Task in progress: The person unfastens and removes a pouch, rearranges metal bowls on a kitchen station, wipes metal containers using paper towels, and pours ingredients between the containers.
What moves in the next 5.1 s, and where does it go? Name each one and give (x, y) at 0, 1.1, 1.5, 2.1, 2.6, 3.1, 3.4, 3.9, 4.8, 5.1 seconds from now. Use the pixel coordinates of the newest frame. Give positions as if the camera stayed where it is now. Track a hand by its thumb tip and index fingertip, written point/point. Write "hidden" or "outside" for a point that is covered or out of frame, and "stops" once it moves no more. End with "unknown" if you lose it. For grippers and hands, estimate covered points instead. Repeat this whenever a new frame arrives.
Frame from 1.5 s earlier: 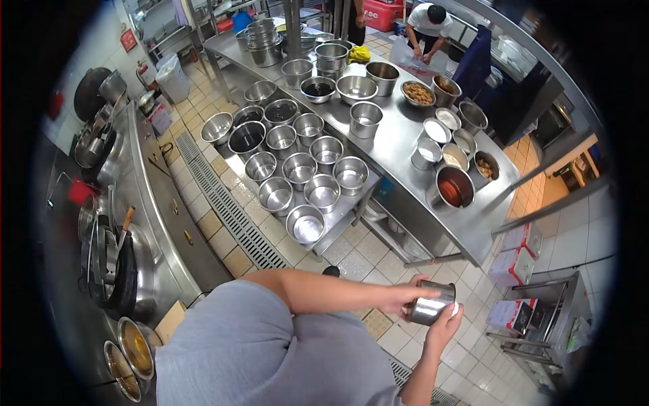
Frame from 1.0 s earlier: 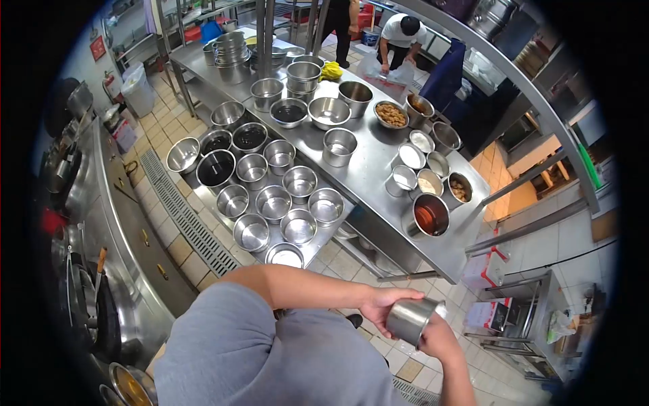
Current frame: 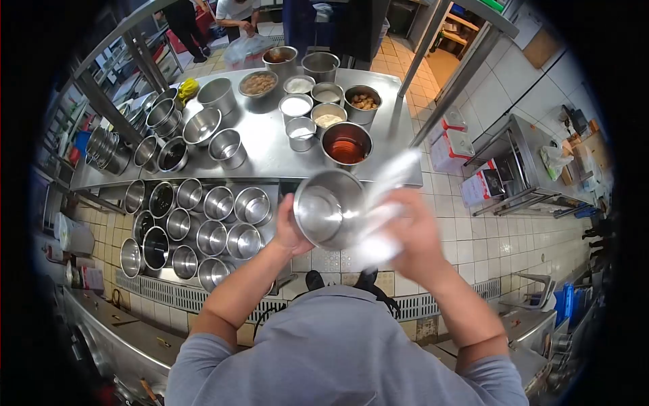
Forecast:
empty steel container: (330, 208) (263, 165) (267, 157) (267, 157) (267, 157) (267, 142) (270, 134) (272, 122) (265, 110) (274, 122)
white paper towel: (383, 208) (274, 174) (235, 116) stops
steel container of white powder: (295, 108) (295, 108) (295, 108) (284, 103) (264, 96) (271, 105) (271, 93) (270, 77) (277, 62) (271, 69)
left hand: (288, 191)/(333, 190) (239, 162)/(239, 161) (251, 146)/(246, 148) (268, 105)/(267, 110) (242, 123)/(237, 133) (253, 134)/(250, 145) (253, 124)/(253, 134) (255, 120)/(257, 128) (253, 114)/(257, 116) (241, 138)/(250, 147)
right hand: (377, 227)/(374, 216) (265, 159)/(262, 149) (275, 67)/(277, 68) (330, 73)/(327, 77) (274, 83)/(267, 87) (274, 98)/(265, 84) (277, 90)/(267, 71) (278, 79)/(268, 57) (288, 50)/(283, 60) (282, 57)/(276, 66)

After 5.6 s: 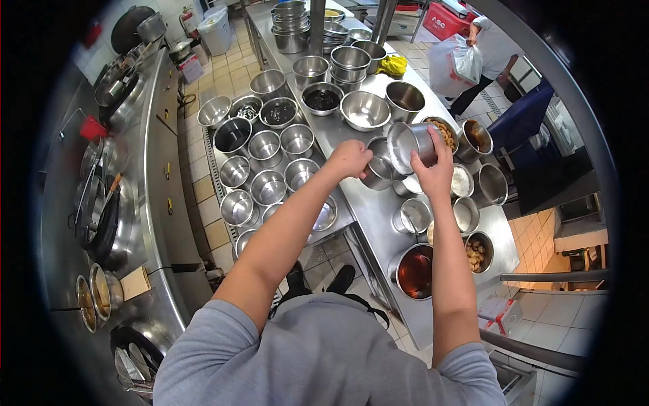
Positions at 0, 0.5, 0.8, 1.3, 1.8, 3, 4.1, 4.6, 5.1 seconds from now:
steel container of white powder: (411, 146) (427, 143) (434, 145) (444, 150) (428, 165) (449, 154) (443, 164) (441, 169) (424, 89)
empty steel container: (378, 164) (387, 171) (395, 170) (391, 172) (356, 167) (405, 173) (362, 166) (367, 184) (383, 196)
left hand: (368, 151)/(364, 160) (373, 155)/(365, 165) (380, 153)/(372, 161) (371, 155)/(369, 163) (339, 161)/(337, 167) (386, 159)/(382, 166) (347, 165)/(348, 170) (355, 186)/(351, 189) (284, 230)/(290, 232)
right hand: (416, 151)/(432, 125) (422, 158)/(443, 125) (430, 160)/(450, 128) (462, 158)/(454, 151) (450, 170)/(444, 163) (464, 161)/(474, 149) (430, 176)/(451, 153) (442, 172)/(467, 159) (449, 88)/(438, 89)

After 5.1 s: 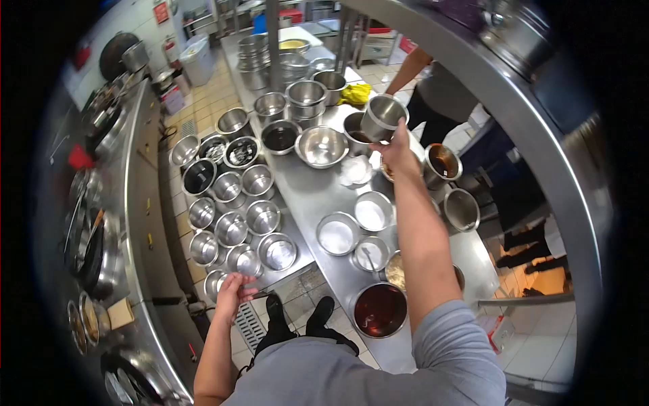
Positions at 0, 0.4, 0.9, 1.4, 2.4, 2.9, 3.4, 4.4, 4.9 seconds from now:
steel container of white powder: (382, 118) (355, 115) stops
steel container of beige powder: (396, 270) (396, 270) (396, 270) (396, 270) (414, 240) (317, 194) stops
steel container of white granules: (423, 213) (423, 213) (423, 213) (423, 213) (423, 213) (423, 213) (420, 211) (304, 295) (288, 355)
left hand: (240, 273)/(246, 275) (151, 289)/(162, 285) (150, 233)/(162, 233) (289, 246)/(293, 245) (406, 217)/(397, 216) (303, 185)/(296, 188) (244, 216)/(249, 220) (274, 288)/(275, 292) (256, 346)/(255, 350)
right hand: (403, 115)/(393, 117) (452, 110)/(436, 106) (324, 316)/(320, 306) (407, 380)/(406, 368) (458, 297)/(453, 291) (437, 231)/(437, 228) (410, 221)/(418, 222) (296, 319)/(303, 318) (317, 369)/(293, 337)

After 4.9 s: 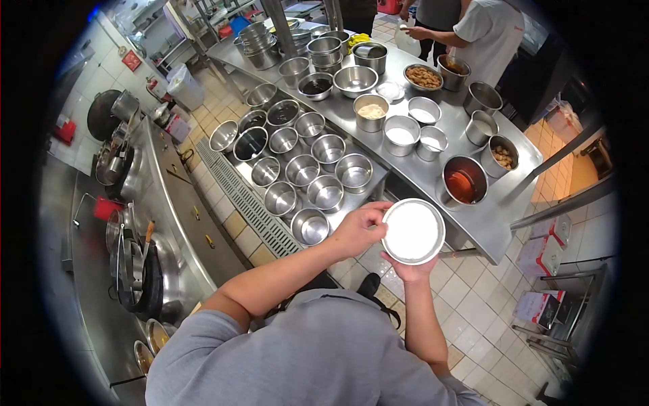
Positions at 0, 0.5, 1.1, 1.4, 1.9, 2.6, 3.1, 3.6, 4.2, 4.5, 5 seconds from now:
steel container of white granules: (413, 231) (419, 230) (430, 208) (437, 212) (446, 218) (468, 227) (461, 263) (431, 239) (391, 171) (399, 173) (406, 174)
empty steel container: (353, 172) (356, 172) (388, 195) (395, 202) (401, 213) (400, 219) (423, 161) (437, 147) stops
empty steel container: (329, 151) (329, 151) (329, 151) (329, 151) (329, 151) (329, 151) (329, 151) (328, 148) (364, 168) (371, 172) (381, 182)
left hand: (385, 223)/(384, 229) (340, 164)/(334, 163) (388, 176)/(380, 176) (393, 182)/(384, 183) (395, 190)/(382, 188) (384, 193)/(383, 198) (412, 160)/(411, 167) (338, 141)/(335, 142) (345, 144)/(339, 144) (357, 148)/(349, 150) (366, 154)/(356, 157)
right hand: (445, 230)/(411, 208) (444, 235)/(423, 210) (454, 204)/(441, 195) (459, 207)/(456, 194) (472, 216)/(469, 199) (478, 237)/(458, 209) (469, 270)/(455, 242) (432, 239)/(417, 217) (403, 156)/(401, 152) (400, 153)/(413, 150) (396, 151)/(418, 143)

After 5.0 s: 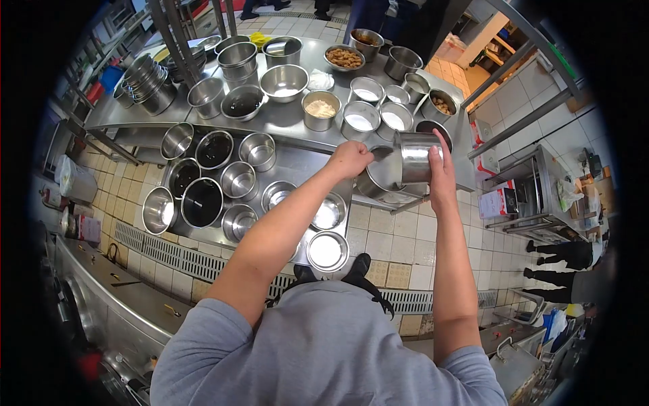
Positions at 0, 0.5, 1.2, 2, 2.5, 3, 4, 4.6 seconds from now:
steel container of white granules: (418, 157) (424, 159) (461, 188) (498, 161) (488, 158) (492, 158) (548, 172) (508, 144)
empty steel container: (379, 174) (387, 171) (417, 187) (472, 166) (466, 167) (467, 164) (483, 144) (386, 71)
left hand: (369, 155)/(360, 161) (380, 154)/(372, 161) (408, 172)/(401, 176) (471, 159)/(467, 163) (465, 157)/(462, 162) (467, 157)/(463, 164) (475, 139)/(472, 142) (382, 62)/(374, 64)
right hand: (431, 144)/(433, 129) (433, 147)/(442, 128) (487, 188)/(463, 172) (504, 157)/(505, 147) (494, 153)/(497, 142) (498, 152)/(501, 142) (550, 182)/(538, 166) (516, 152)/(500, 143)

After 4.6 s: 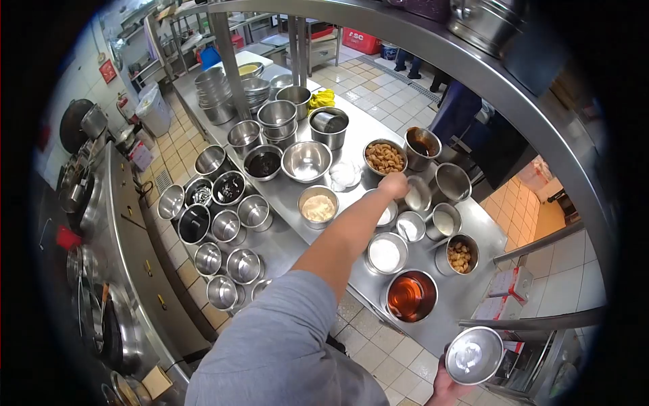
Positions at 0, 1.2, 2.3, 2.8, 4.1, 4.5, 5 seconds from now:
steel container of white granules: (474, 355) (367, 136) (316, 113) stops
empty steel container: hidden hidden (222, 293) (222, 293) (220, 292) (210, 292) (280, 263)
left hand: (409, 183)/(402, 181) (290, 139)/(291, 142) (161, 346)/(145, 338) (131, 318)/(136, 304) (209, 287)/(203, 277) (199, 290)/(194, 287) (196, 261)/(193, 252)
right hand: (486, 363)/(477, 342) (382, 129)/(365, 128) (484, 325)/(471, 315) (331, 331)/(318, 323) (230, 288)/(231, 284) (219, 294)/(221, 278) (286, 257)/(298, 250)

